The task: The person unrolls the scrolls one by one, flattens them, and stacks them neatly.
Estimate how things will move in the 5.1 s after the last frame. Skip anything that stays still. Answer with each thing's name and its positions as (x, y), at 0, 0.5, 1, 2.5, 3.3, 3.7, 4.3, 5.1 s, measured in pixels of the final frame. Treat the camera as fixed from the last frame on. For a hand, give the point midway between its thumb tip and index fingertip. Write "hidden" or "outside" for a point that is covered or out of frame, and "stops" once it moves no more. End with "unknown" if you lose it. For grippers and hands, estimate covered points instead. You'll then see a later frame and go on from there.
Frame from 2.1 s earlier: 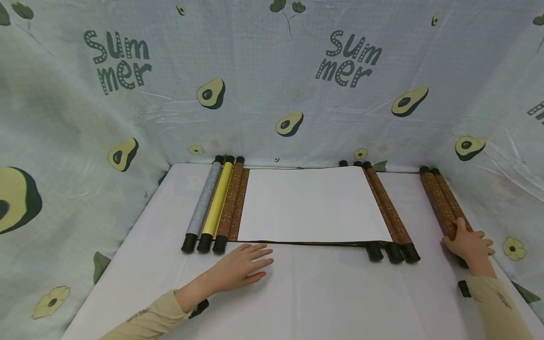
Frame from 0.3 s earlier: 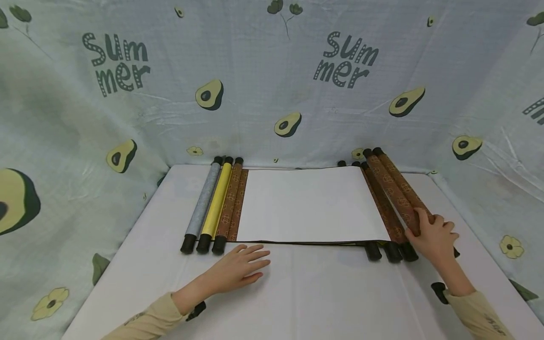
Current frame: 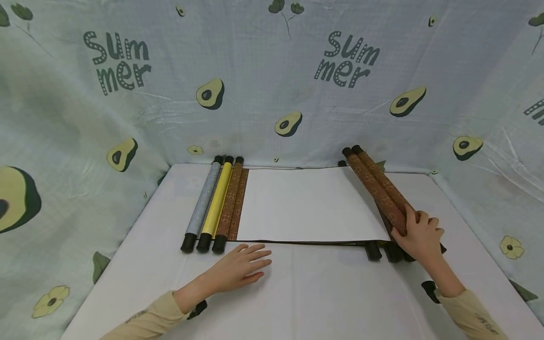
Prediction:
brown patterned scroll with black ends: (384, 191) (354, 197) (321, 209) (297, 226) (299, 228) (299, 228) (298, 227) (295, 231)
left hand: (264, 268) (265, 268) (265, 267) (273, 267) (278, 231) (268, 224) (270, 220) (272, 218)
right hand: (398, 217) (370, 220) (336, 230) (309, 255) (314, 228) (309, 215) (306, 208) (301, 215)

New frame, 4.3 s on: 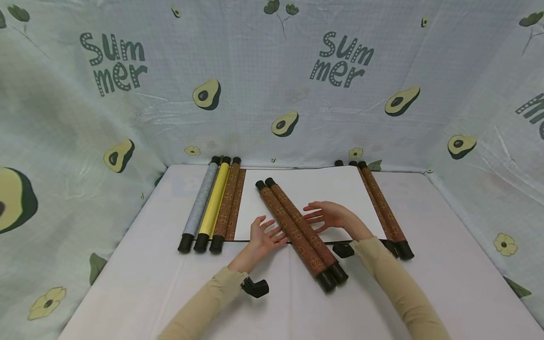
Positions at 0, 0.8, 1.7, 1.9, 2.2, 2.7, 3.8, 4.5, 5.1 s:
brown patterned scroll with black ends: (295, 227) (292, 230) (294, 219) (293, 217) (290, 215) (289, 218) (290, 220) stops
left hand: (267, 219) (269, 218) (272, 202) (273, 200) (278, 204) (279, 211) (279, 211) (278, 209) (281, 217)
right hand: (303, 208) (297, 214) (298, 206) (298, 203) (293, 205) (290, 213) (295, 213) (296, 212) (296, 221)

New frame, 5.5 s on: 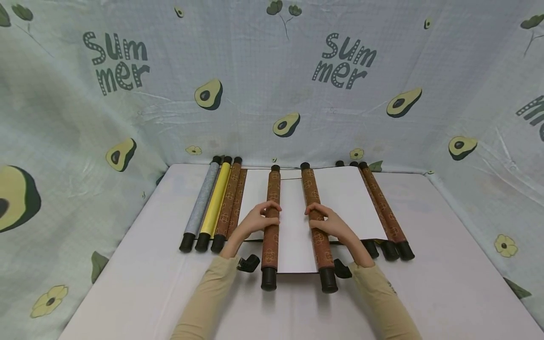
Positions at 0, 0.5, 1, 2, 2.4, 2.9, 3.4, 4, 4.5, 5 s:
left hand: (277, 215) (276, 216) (274, 218) (269, 218) (265, 216) (264, 216) (262, 216) (262, 218) stops
right hand: (304, 218) (307, 222) (312, 220) (319, 221) (323, 220) (328, 220) (331, 221) (335, 221) stops

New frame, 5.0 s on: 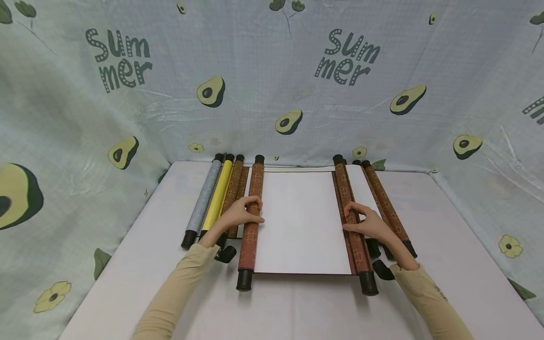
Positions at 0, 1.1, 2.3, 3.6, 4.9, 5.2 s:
brown patterned scroll with black ends: (303, 219) (305, 220) (306, 221) (310, 221) (314, 219) (316, 218)
left hand: (259, 216) (255, 214) (252, 215) (249, 213) (249, 210) (245, 210)
right hand: (340, 221) (347, 222) (352, 222) (365, 223) (377, 221) (378, 220)

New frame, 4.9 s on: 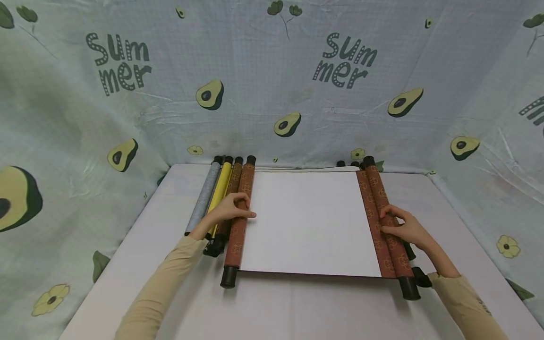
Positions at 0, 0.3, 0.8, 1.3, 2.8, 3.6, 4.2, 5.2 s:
left hand: (248, 212) (244, 211) (244, 208) (245, 211) (232, 206) stops
right hand: (375, 222) (377, 221) (382, 222) (385, 222) (392, 221) (397, 223) (397, 228) (406, 227)

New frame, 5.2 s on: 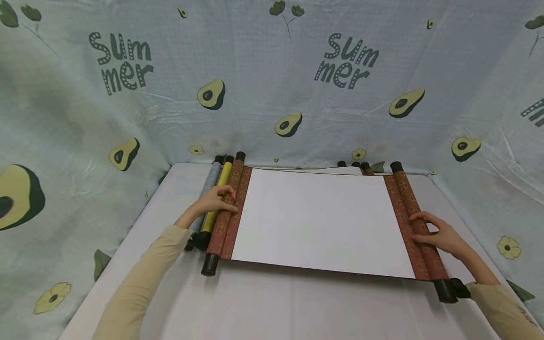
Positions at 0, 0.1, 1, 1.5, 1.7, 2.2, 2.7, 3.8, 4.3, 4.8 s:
brown patterned scroll with black ends: (320, 220) (321, 220) (324, 212) (326, 204) (327, 202) (324, 201) (322, 201) stops
left hand: (232, 204) (232, 204) (235, 192) (240, 184) (240, 184) (240, 186) (240, 187) (240, 212) (239, 244) (237, 243)
right hand: (407, 228) (408, 227) (413, 217) (414, 211) (412, 207) (408, 204) (403, 205) (399, 212) (411, 240) (415, 244)

